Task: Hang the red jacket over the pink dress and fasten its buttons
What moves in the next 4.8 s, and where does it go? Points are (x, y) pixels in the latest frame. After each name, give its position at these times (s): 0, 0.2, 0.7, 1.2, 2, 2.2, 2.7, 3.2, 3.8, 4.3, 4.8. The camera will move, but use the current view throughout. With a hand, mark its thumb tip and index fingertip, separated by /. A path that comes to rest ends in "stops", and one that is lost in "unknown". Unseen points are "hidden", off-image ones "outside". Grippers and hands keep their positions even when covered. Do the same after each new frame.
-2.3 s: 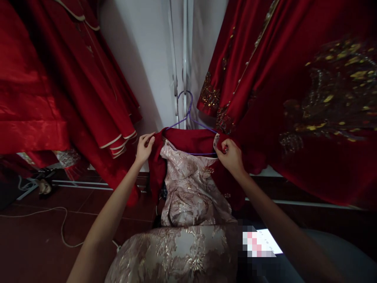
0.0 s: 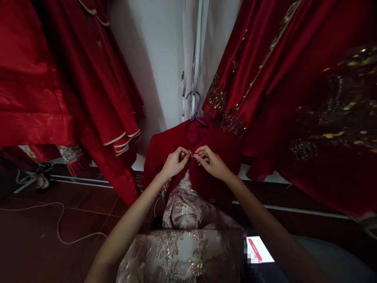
left hand: (188, 156)/(189, 154) (185, 154)/(187, 152) (189, 157)/(191, 156) (190, 160)/(192, 157) (187, 160)/(190, 158) (188, 160)/(190, 157) (193, 162)/(191, 160) (194, 161)/(193, 161) (187, 172)/(189, 167) (195, 176)/(199, 171) (187, 170)/(189, 176)
right hand: (197, 157)/(196, 154) (198, 157)/(197, 154) (196, 157)/(195, 154) (199, 157)/(197, 154) (197, 157)/(195, 154) (196, 156)/(194, 154) (196, 158)/(194, 154) (197, 161)/(196, 155) (196, 174)/(203, 164) (215, 167)/(209, 172) (196, 180)/(193, 171)

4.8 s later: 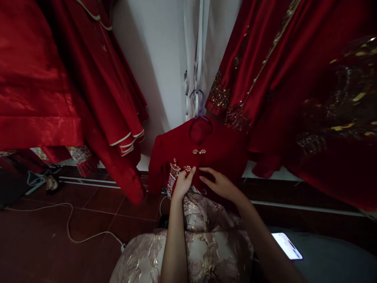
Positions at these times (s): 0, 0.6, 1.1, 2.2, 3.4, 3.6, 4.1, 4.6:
left hand: (192, 168)/(194, 175) (191, 173)/(195, 173) (183, 169)/(177, 165) (179, 167)/(178, 163) (181, 182)/(179, 171) (177, 180)/(171, 166) (180, 182)/(175, 166) (178, 182)/(177, 179)
right hand: (202, 178)/(199, 170) (194, 174)/(199, 167) (198, 172)/(199, 170) (183, 164)/(183, 161) (201, 188)/(201, 185) (201, 189)/(203, 186) (204, 180)/(208, 179) (204, 182)/(207, 181)

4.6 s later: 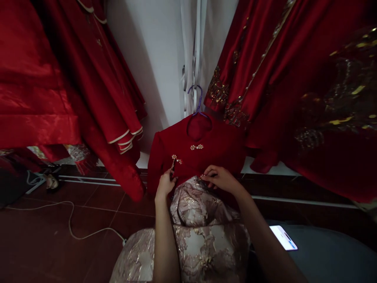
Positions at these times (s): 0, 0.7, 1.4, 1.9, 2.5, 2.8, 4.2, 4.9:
left hand: (177, 179)/(176, 175) (187, 179)/(186, 175) (194, 178)/(194, 176) (192, 176)/(195, 173) (194, 179)/(195, 174) (193, 179)/(196, 174) (190, 179)/(192, 175) (194, 177)/(192, 177)
right hand: (202, 178)/(206, 176) (203, 174)/(205, 172) (201, 171)/(195, 170) (200, 173)/(195, 167) (198, 176)/(194, 168) (197, 175)/(193, 168) (196, 178)/(196, 174) (197, 178)/(196, 175)

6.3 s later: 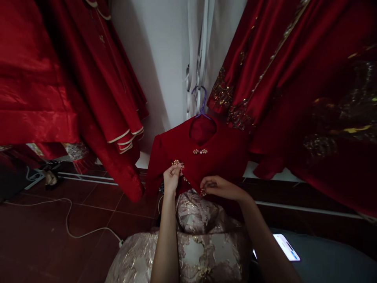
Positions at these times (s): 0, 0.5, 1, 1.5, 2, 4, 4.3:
red jacket: (199, 157) (199, 156) (201, 157) (201, 156) (203, 157) (160, 164) (162, 186)
pink brocade dress: (199, 218) (199, 218) (199, 218) (199, 218) (199, 218) (199, 218) (208, 210)
left hand: (181, 164)/(182, 165) (186, 160)/(183, 156) (204, 153)/(201, 151) (202, 152)/(202, 150) (200, 150)/(204, 149) (157, 147)/(158, 147) (161, 158)/(161, 151)
right hand: (205, 191)/(201, 190) (210, 194)/(207, 194) (214, 195)/(211, 195) (213, 194)/(211, 194) (208, 149)/(208, 145) unknown

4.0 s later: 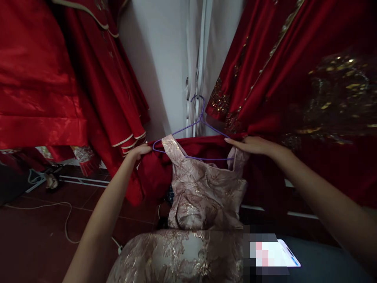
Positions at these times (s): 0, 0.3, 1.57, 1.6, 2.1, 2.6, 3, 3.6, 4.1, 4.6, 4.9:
red jacket: (162, 167) (163, 187) (162, 184) (162, 184) (162, 184) (162, 184) (162, 184) (162, 184) (162, 184) (162, 187) (154, 168)
left hand: (158, 151)/(159, 151) (163, 162)/(163, 155) (200, 164)/(201, 165) (200, 165)/(201, 165) (200, 166)/(203, 166) (194, 155)/(196, 154) (161, 151)/(163, 154) (160, 152)/(162, 153) (165, 141)/(170, 141) (162, 173)/(158, 172) (168, 135)/(166, 138)

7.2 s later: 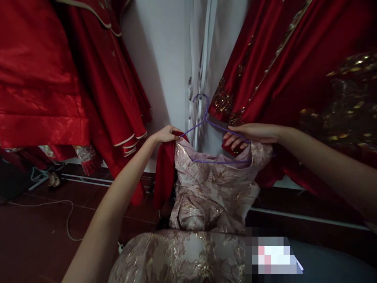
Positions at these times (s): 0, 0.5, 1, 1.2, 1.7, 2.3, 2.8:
left hand: (181, 141)/(184, 140) (176, 134)/(183, 136) (178, 136)/(184, 137) (178, 136)/(184, 137) (175, 135)/(182, 134) (184, 126)/(192, 128) (184, 126)/(190, 131)
right hand: (230, 129)/(226, 138) (209, 139)/(209, 140) (237, 129)/(242, 137) (233, 132)/(242, 138) (205, 149)/(211, 154) (197, 146)/(192, 145) unknown

